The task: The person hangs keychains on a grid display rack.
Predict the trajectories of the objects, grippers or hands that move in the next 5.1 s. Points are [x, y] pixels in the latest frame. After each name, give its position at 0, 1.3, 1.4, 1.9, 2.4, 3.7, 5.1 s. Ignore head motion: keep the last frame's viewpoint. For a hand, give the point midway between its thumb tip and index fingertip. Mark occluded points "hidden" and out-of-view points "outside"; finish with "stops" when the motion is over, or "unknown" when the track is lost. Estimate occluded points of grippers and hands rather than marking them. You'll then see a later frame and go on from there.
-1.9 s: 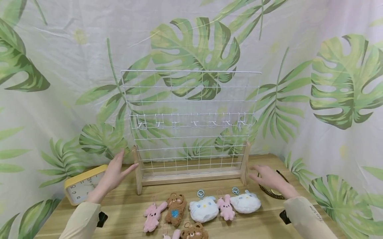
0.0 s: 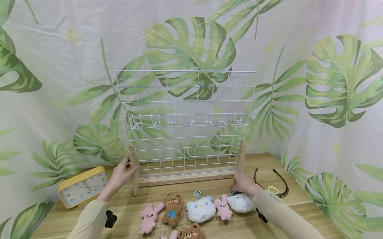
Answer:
white cat plush keychain: [241, 203] [241, 204] [241, 204] [242, 203] [243, 205] [240, 165] [240, 145]
right hand: [228, 187] [230, 187] [230, 187] [230, 184] [231, 180] [238, 147] [234, 122]

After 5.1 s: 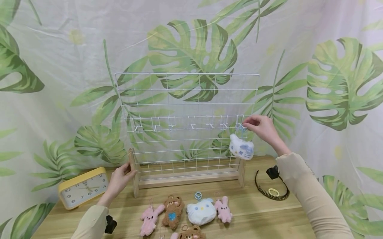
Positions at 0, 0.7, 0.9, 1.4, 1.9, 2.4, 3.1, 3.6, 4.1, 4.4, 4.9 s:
pink bunny plush keychain: [224, 211] [224, 211] [224, 211] [224, 211] [224, 211] [224, 211] [224, 212] [226, 192] [223, 163] [226, 148] [224, 149]
right hand: [235, 124] [238, 126] [242, 127] [241, 158] [217, 189] [212, 191] [215, 188] [222, 175] [222, 138] [223, 125] [222, 125]

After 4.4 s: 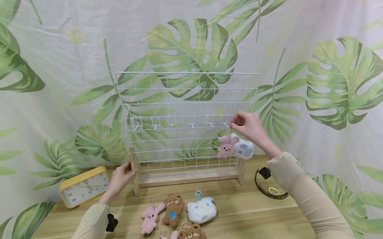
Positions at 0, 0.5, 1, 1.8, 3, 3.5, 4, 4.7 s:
white cat plush keychain: [202, 210] [202, 210] [202, 210] [202, 210] [202, 211] [202, 211] [202, 210] [205, 199]
right hand: [223, 125] [223, 125] [216, 142] [194, 188] [194, 189] [194, 190] [193, 187] [199, 178]

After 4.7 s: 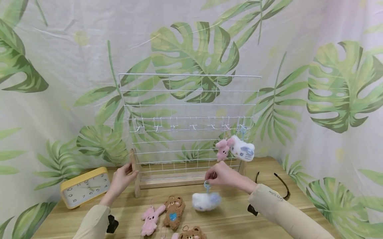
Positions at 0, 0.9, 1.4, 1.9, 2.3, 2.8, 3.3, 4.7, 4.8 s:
white cat plush keychain: [206, 201] [216, 157] [213, 148] stops
right hand: [200, 180] [210, 135] [207, 126] [206, 127] [208, 128] [182, 178] [169, 192] [170, 186] [171, 185]

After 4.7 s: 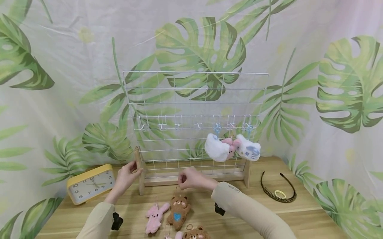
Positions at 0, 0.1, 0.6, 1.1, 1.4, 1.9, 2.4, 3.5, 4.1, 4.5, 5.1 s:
brown bear plush keychain: [178, 210] [180, 210] [186, 201] [195, 175] [199, 157] [200, 148] stops
right hand: [174, 185] [175, 184] [181, 177] [191, 150] [194, 137] [196, 126] [195, 128] [158, 192] [152, 199] [153, 196] [154, 191]

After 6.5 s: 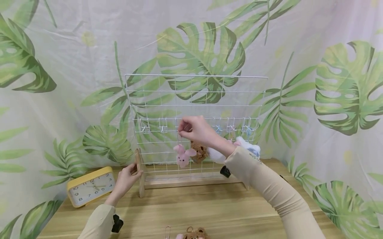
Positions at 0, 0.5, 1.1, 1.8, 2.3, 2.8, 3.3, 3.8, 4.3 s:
pink bunny plush keychain: [183, 155] [183, 146] [178, 149] stops
brown bear plush keychain: [195, 234] [195, 234] [195, 234] [195, 234] [196, 236] [196, 236] [197, 235] [191, 210] [178, 169]
right hand: [173, 133] [174, 124] [177, 128] [185, 210] [184, 223] [185, 222] [185, 210] [185, 190] [170, 144]

